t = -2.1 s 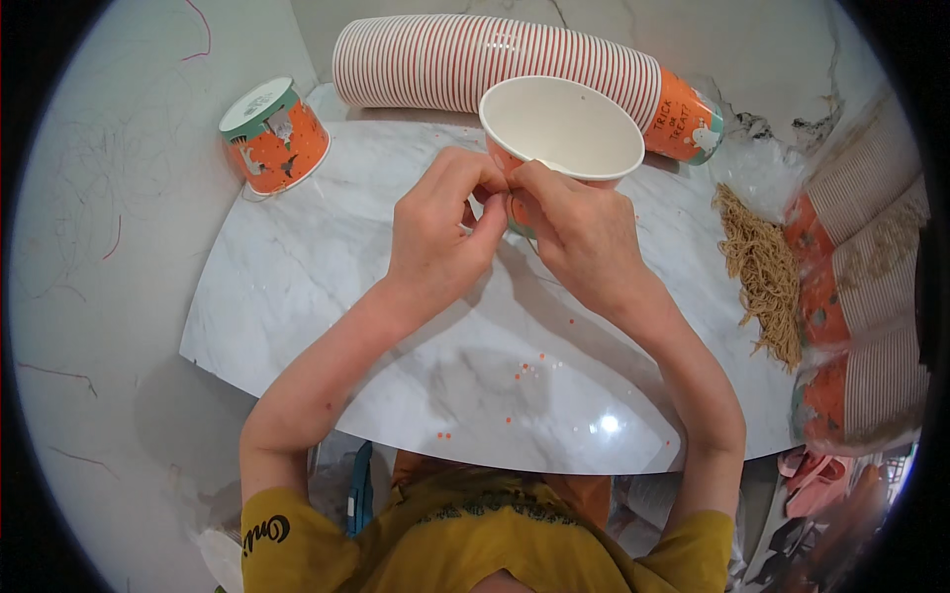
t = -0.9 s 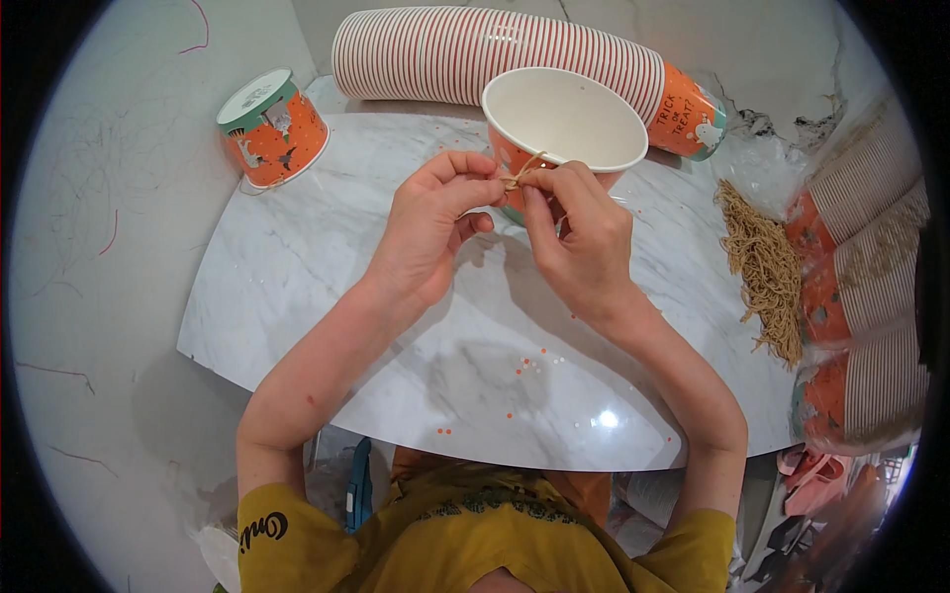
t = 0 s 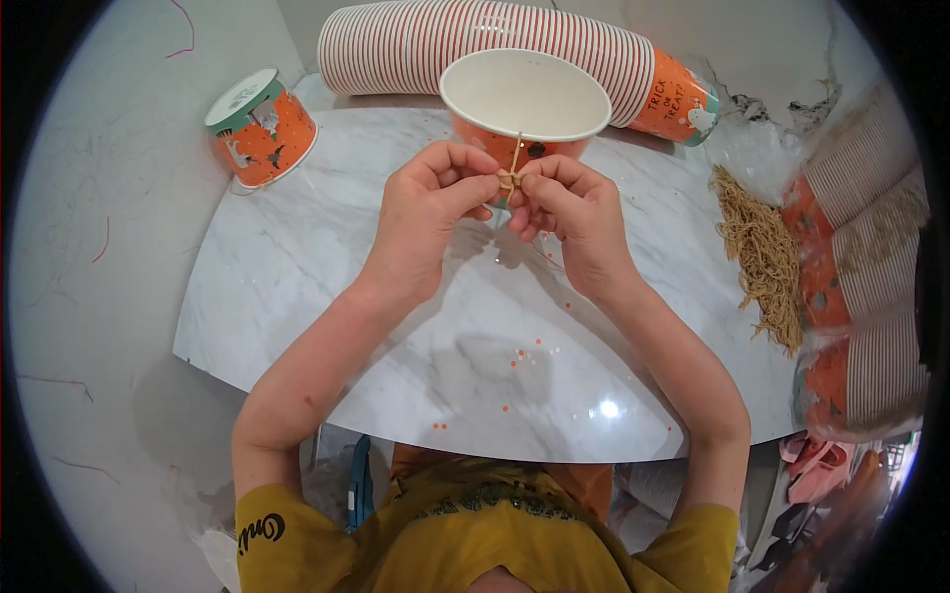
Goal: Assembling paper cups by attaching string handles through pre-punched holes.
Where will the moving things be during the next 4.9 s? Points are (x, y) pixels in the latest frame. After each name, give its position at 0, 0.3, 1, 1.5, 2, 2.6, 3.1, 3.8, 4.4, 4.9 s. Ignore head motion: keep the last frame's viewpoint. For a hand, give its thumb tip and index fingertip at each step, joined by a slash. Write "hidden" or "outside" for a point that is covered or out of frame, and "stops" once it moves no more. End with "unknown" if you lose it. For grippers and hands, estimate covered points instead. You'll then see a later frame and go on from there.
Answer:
orange Halloween paper cup: (524, 122) (496, 123) (498, 127) (507, 126) (498, 125) stops
tan twine string: (509, 181) (511, 185) (511, 197) (519, 181) (505, 187) (506, 195) (507, 199) stops
left hand: (490, 177)/(488, 169) (493, 176)/(503, 170) (502, 174)/(506, 182) (497, 163)/(506, 171) (491, 163)/(497, 169) (492, 164)/(495, 172) (489, 164)/(492, 168) (483, 161)/(487, 167) (479, 154)/(483, 162) (478, 153)/(482, 161)
right hand: (530, 175)/(520, 184) (526, 184)/(515, 192) (536, 188)/(520, 196) (506, 192)/(533, 212) (507, 200)/(508, 207) (512, 209)/(519, 202) (507, 217)/(515, 225) (505, 219)/(514, 226) (499, 219)/(510, 224) (513, 196)/(494, 215)

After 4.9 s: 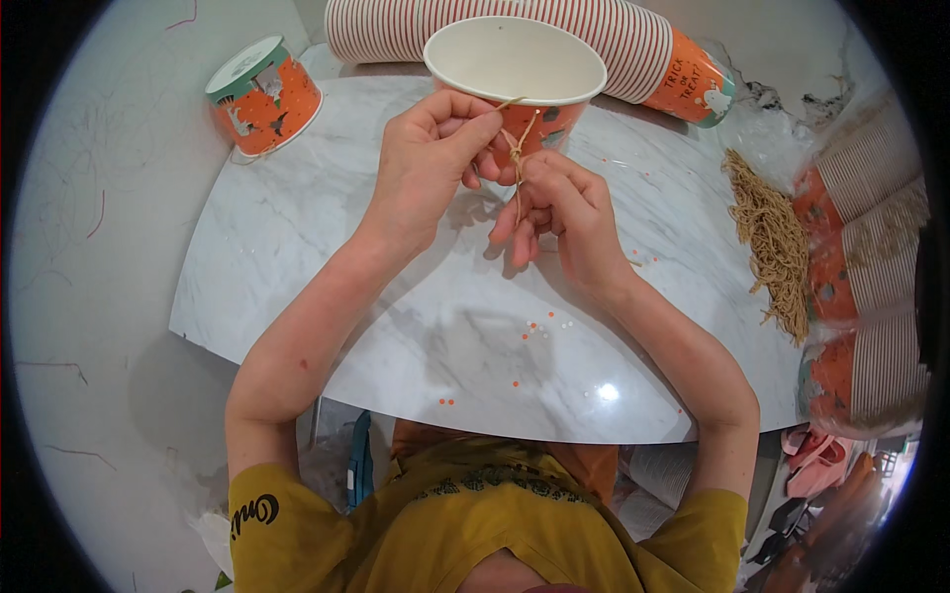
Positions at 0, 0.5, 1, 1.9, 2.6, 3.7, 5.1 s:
orange Halloween paper cup: (514, 92) (513, 92) (514, 92) (568, 116) (568, 116) (568, 116) (530, 119)
tan twine string: (518, 169) (514, 166) (508, 169) (490, 210) (484, 206) (444, 243) (591, 89)
left hand: (494, 116)/(497, 125) (491, 113)/(495, 121) (486, 110)/(492, 122) (475, 109)/(481, 114) (494, 179)/(492, 189) (486, 225)/(503, 212) (508, 155)/(518, 144)
right hand: (529, 162)/(508, 182) (518, 176)/(504, 194) (512, 182)/(499, 201) (477, 222)/(469, 216) (481, 229)/(473, 239) (469, 294)/(470, 279) (618, 101)/(608, 119)

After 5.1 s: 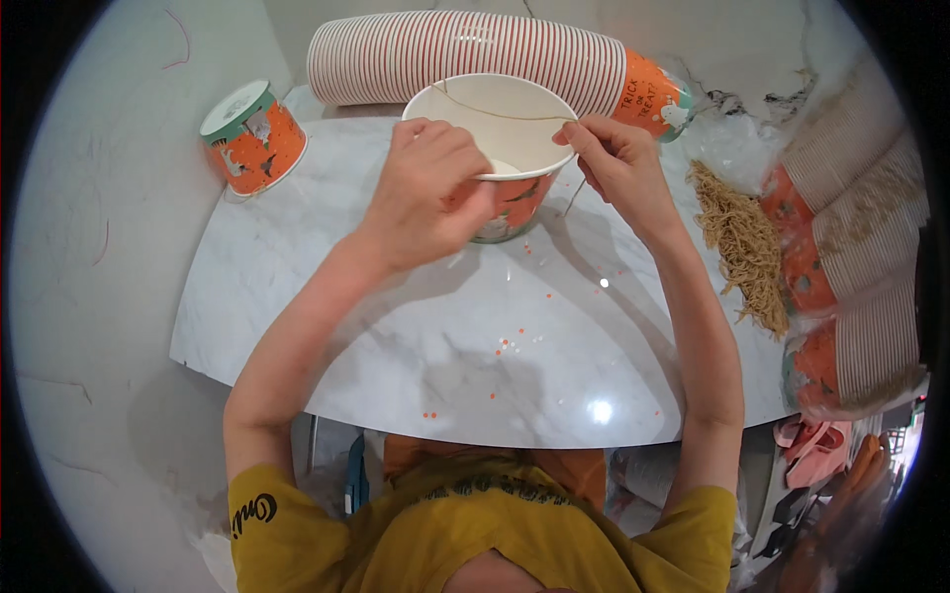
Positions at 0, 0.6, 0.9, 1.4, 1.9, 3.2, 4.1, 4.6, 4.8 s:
orange Halloween paper cup: (491, 154) (487, 144) (491, 138) (484, 139) (484, 139) (480, 139) (456, 145) stops
tan twine string: (546, 120) (546, 118) (540, 122) (560, 118) (579, 136) (563, 126) (517, 86) (521, 87) (526, 93)
left hand: (472, 189)/(480, 178) (469, 179)/(489, 161) (458, 160)/(478, 143) (524, 201)/(529, 208) (476, 193)/(474, 201) (436, 167)/(439, 155) (473, 169)/(483, 157) (479, 168)/(486, 156) (482, 151)/(485, 144)
right hand: (571, 129)/(565, 147) (562, 129)/(545, 150) (562, 124)/(537, 138) (572, 126)/(540, 135) (594, 118)/(570, 125) (500, 199)/(504, 202) (507, 180)/(511, 184) (507, 172)/(510, 180) (510, 172)/(510, 181)

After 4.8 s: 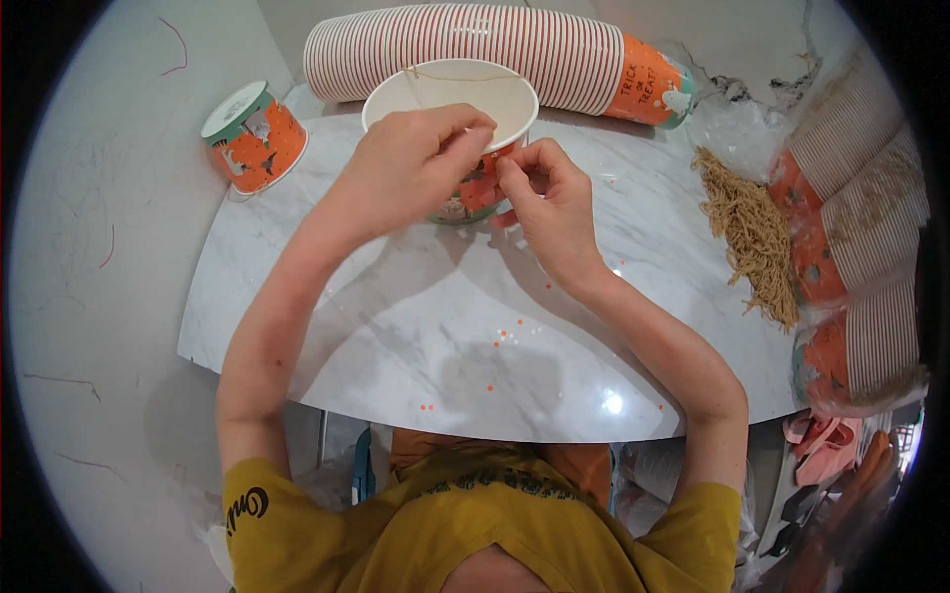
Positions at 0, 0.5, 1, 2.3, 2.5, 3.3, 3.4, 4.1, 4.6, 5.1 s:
orange Halloween paper cup: (453, 135) (440, 146) (440, 140) (461, 118) (466, 119) (472, 117) (470, 116) (466, 121) (430, 121) (435, 114)
tan twine string: (517, 80) (507, 88) (518, 99) (506, 108) (518, 120) (525, 112) (519, 114) (510, 116) (470, 104) (459, 115)
left hand: (472, 141)/(477, 133) (477, 164)/(478, 172) (451, 132)/(449, 132) (476, 153)/(484, 159) (477, 159)/(482, 166) (463, 147)/(471, 155) (461, 147)/(469, 155) (460, 156)/(464, 164) (440, 153)/(441, 156) (419, 144)/(429, 152)
right hand: (503, 161)/(504, 170) (500, 168)/(504, 183) (516, 174)/(519, 168) (484, 186)/(487, 181) (490, 187)/(495, 182) (504, 165)/(509, 159) (497, 169)/(501, 160) (490, 163)/(483, 151) (459, 154)/(462, 148) (441, 179)/(446, 166)

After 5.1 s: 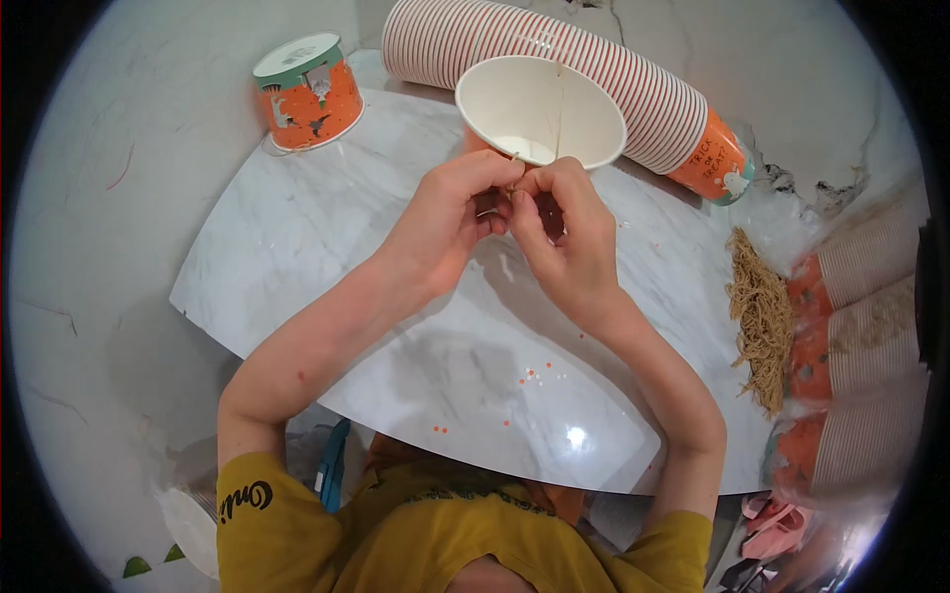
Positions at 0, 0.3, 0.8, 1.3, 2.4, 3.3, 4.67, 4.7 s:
orange Halloween paper cup: (537, 141) (587, 175) (592, 176) (582, 165) stops
tan twine string: (557, 148) (572, 170) (566, 176) (541, 164) (519, 157) (515, 166) (557, 168) (558, 169)
left hand: (509, 165)/(516, 176) (519, 178)/(522, 193) (526, 186)/(525, 196) (520, 172)/(521, 176) (504, 170)/(506, 158) (506, 166)/(508, 162) (535, 192)/(540, 179) (536, 193)/(541, 179)
right hand: (517, 206)/(528, 195) (521, 218)/(535, 210) (518, 228)/(528, 217) (536, 188)/(544, 185) (534, 176)/(535, 161) (540, 172)/(540, 160) (554, 211)/(566, 208) (554, 212)/(565, 209)

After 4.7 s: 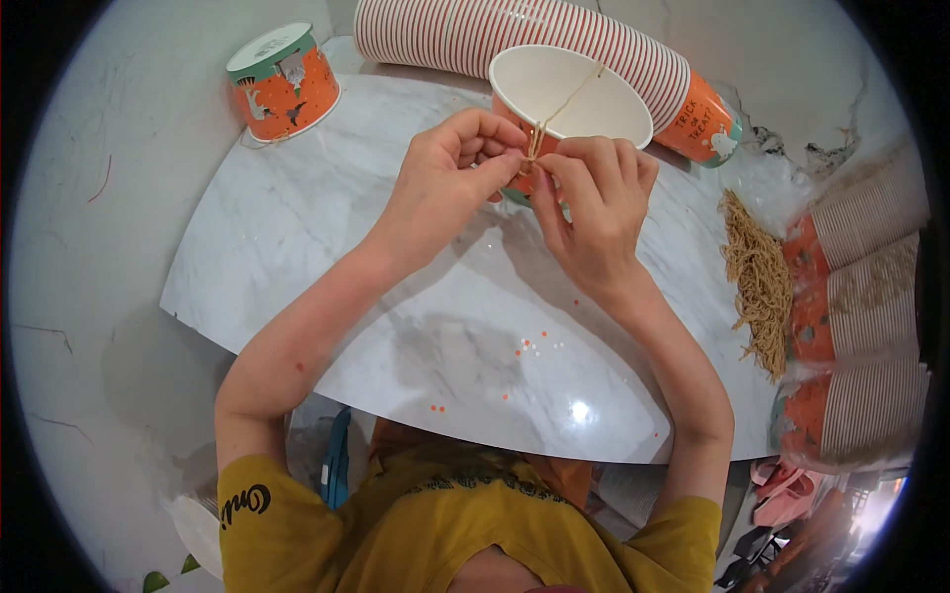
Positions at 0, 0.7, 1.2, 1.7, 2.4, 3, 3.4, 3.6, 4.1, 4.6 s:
left hand: (518, 157)/(523, 144) (546, 142)/(540, 153) (521, 131)/(521, 141) (507, 122)/(511, 136) (502, 122)/(506, 136) stops
right hand: (539, 176)/(550, 172) (535, 185)/(548, 178) (535, 185)/(546, 180) (532, 187)/(544, 179) (564, 171)/(572, 146) (541, 161)/(533, 125) (559, 160)/(548, 131) (562, 170)/(548, 138) (539, 180)/(539, 150) (537, 166)/(544, 153)

